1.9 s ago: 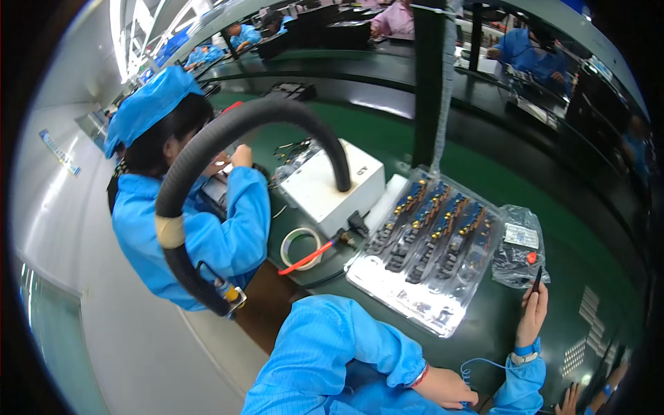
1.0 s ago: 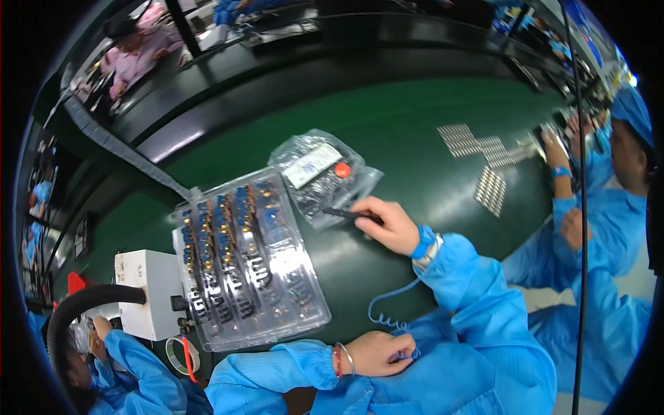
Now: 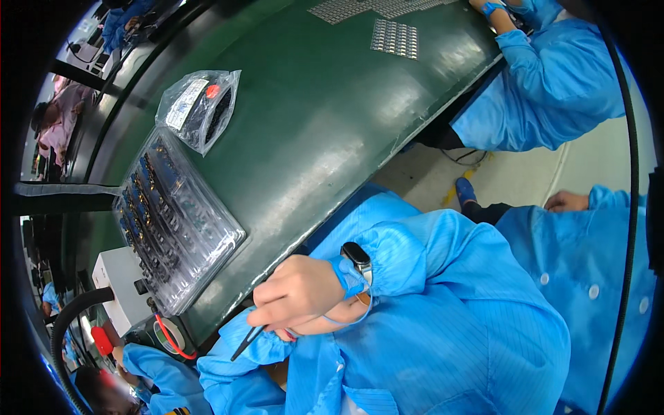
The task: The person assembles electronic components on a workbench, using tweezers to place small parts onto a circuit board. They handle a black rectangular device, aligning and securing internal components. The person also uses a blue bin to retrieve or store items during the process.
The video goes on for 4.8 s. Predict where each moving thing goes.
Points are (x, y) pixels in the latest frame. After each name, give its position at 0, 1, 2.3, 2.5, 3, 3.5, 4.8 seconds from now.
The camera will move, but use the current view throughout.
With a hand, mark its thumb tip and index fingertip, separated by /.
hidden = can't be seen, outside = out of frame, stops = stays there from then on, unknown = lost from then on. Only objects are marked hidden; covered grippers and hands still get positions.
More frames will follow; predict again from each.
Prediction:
black tweezers: (248, 341) (229, 172) (233, 177) (229, 177) (229, 177) (239, 168) (251, 87)
left hand: (365, 289)/(374, 276) (346, 242)/(349, 222) (344, 244)/(350, 224) (344, 245)/(350, 225) (342, 242)/(348, 222) (329, 236)/(340, 213) (337, 256)/(349, 236)
right hand: (275, 325)/(258, 322) (237, 178)/(228, 165) (242, 182)/(233, 170) (237, 182)/(227, 170) (237, 181)/(229, 171) (245, 178)/(239, 169) (239, 107)/(232, 98)

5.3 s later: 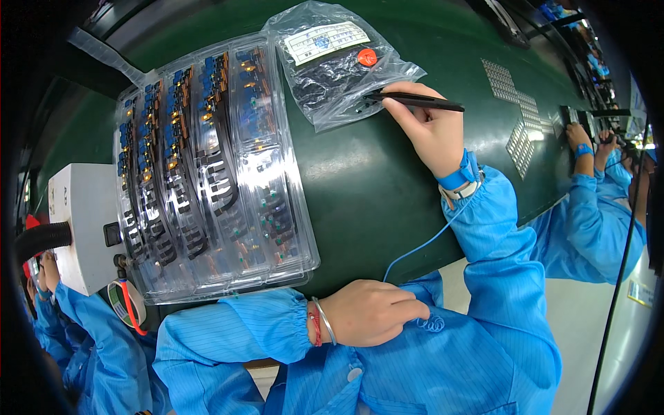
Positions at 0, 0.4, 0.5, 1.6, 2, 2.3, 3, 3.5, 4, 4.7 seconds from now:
black tweezers: (420, 101) (424, 100) (419, 103) (213, 343) (159, 352) (168, 368) (174, 362) (399, 236) (353, 226) (365, 193)
right hand: (386, 102)/(388, 90) (389, 103)/(391, 91) (387, 107)/(389, 93) (205, 360)/(197, 352) (156, 368)/(156, 367) (163, 380)/(163, 379) (168, 376)/(166, 378) (396, 246)/(347, 213) (400, 198)/(395, 133) (445, 97)/(432, 77)

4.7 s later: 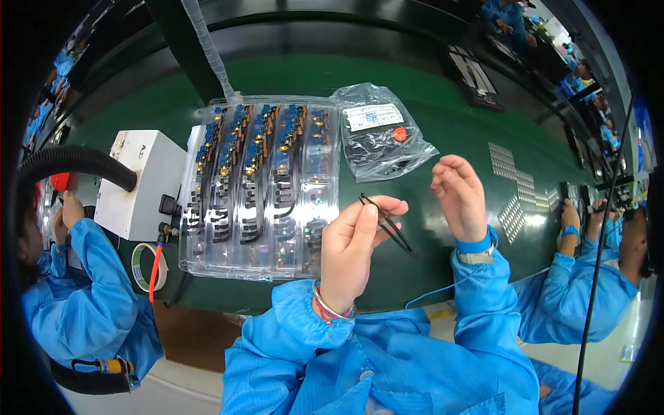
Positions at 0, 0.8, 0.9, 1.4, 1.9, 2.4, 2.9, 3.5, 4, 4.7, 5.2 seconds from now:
black tweezers: (386, 223) (378, 241) (375, 240) (362, 289) (331, 350) (382, 318) (456, 311) (500, 213) (456, 207) (457, 213) (463, 214)
black tablet screen assembly: (474, 76) (465, 67) (461, 65) (509, 217) (424, 242) (404, 238) (438, 268) (410, 252) (420, 267) (416, 259) (414, 258)
black foam pad: hidden hidden hidden (505, 276) (381, 297) hidden hidden hidden hidden hidden hidden
left hand: (367, 204)/(392, 201) (354, 229)/(372, 223) (354, 228)/(372, 222) (324, 281)/(354, 260) (266, 351)/(306, 329) (351, 302)/(379, 286) (425, 303)/(453, 266) (390, 314)/(408, 293) (407, 257)/(415, 230) (425, 260)/(416, 211) (423, 261)/(402, 210)
right hand: (450, 172)/(444, 156) (475, 72)/(473, 76) (477, 67)/(475, 69) (510, 265)/(513, 243) (358, 317)/(344, 289) (476, 229)/(477, 211) (435, 329)/(451, 291) (485, 213)/(491, 202) (445, 210)/(447, 200) (439, 218)/(441, 209) (445, 217)/(447, 208)

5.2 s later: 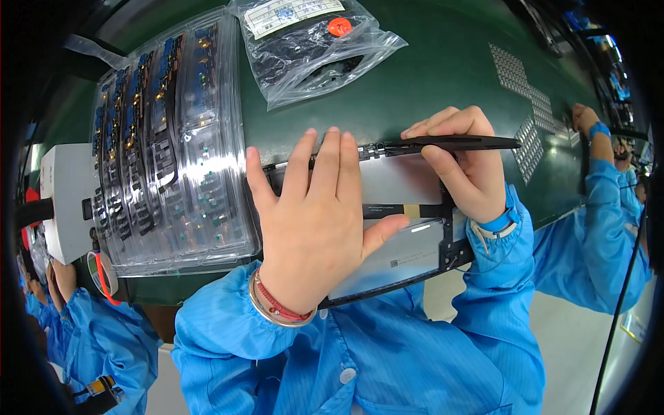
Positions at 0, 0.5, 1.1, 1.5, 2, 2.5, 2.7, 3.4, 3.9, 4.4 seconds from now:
black tweezers: (456, 143) (451, 148) (491, 211) (494, 197) (508, 246) (485, 289) (416, 318) (415, 265) (383, 311) (368, 322)
black tablet screen assembly: (373, 220) (372, 221) (371, 216) (370, 193) stops
black flex cable with blue circuit board: hidden hidden hidden hidden hidden (108, 166) (196, 277) (353, 214) (342, 231) (310, 293)
left hand: (392, 219)/(348, 142) (387, 214)/(346, 141) (352, 299)/(350, 260) (344, 259)/(353, 226) (172, 75)/(170, 65) (97, 162)/(81, 149) (177, 275)/(151, 291) (343, 275)/(345, 255) (307, 269)/(314, 262) (172, 325)/(170, 325)
right hand: (424, 149)/(427, 133) (420, 153)/(422, 141) (484, 208)/(489, 190) (480, 197)/(486, 183) (495, 233)/(498, 215) (448, 274)/(426, 266) (364, 319)/(328, 307) (353, 259)/(347, 238) (344, 279)/(338, 261) (329, 315)/(313, 310)

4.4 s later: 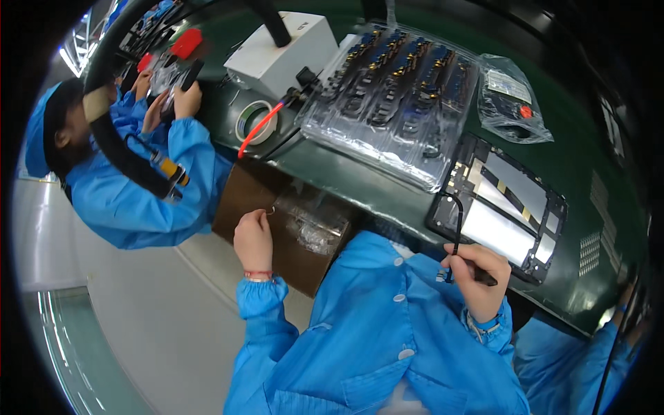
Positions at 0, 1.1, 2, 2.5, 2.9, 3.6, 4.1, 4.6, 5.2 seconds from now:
black tweezers: (479, 274) (518, 275) (502, 290) (515, 293) (529, 300) (531, 193) (523, 207) (585, 202) (590, 193)
black flex cable with blue circuit board: (456, 232) (493, 230) (481, 235) (481, 240) (491, 250) (529, 170) (537, 177) (545, 187) (547, 198)
left hand: (267, 210)/(263, 209) (491, 232)/(500, 214) (451, 207)/(461, 201) (399, 120)/(402, 119) (394, 127)/(407, 118) (511, 174)/(526, 146) (510, 182)/(525, 147) (511, 190)/(536, 158) (512, 202)/(537, 169)
right hand: (453, 259)/(450, 245) (487, 241)/(496, 229) (484, 248)/(495, 236) (495, 252)/(506, 242) (509, 263)/(518, 256) (535, 190)/(537, 176) (526, 194)/(529, 179) (570, 185)/(569, 178) (568, 190)/(566, 182)

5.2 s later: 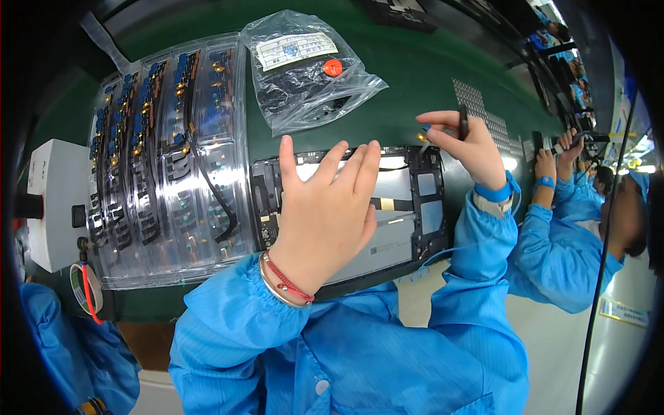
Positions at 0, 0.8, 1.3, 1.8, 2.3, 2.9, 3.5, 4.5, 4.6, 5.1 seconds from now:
black tweezers: (463, 122) (460, 172) (456, 160) (452, 154) (411, 177) (373, 194) (398, 180) (538, 194) (569, 223) hidden
black tablet screen assembly: (363, 213) (363, 213) (351, 215) (351, 215) (351, 215) (351, 215) (351, 215) (403, 190) (501, 218) (472, 296)
black flex cable with blue circuit board: (405, 164) (402, 166) (395, 161) (376, 149) (376, 163) (370, 165) (375, 165) hidden hidden hidden
left hand: (360, 203)/(375, 145) (351, 210)/(364, 170) (360, 202)/(358, 186) (370, 191)/(369, 173) (373, 338)/(404, 302) (355, 333)/(380, 309) (345, 313)/(363, 287) (430, 309)/(431, 294) (445, 317)/(454, 294) (409, 337)/(481, 332)
right hand: (430, 134)/(423, 121) (435, 166)/(439, 151) (434, 162)/(438, 148) (431, 159)/(435, 145) (418, 168)/(393, 142) (402, 175)/(372, 153) (398, 167)/(375, 147) (511, 176)/(525, 130) (548, 190)/(574, 151) (558, 245)/(609, 221)

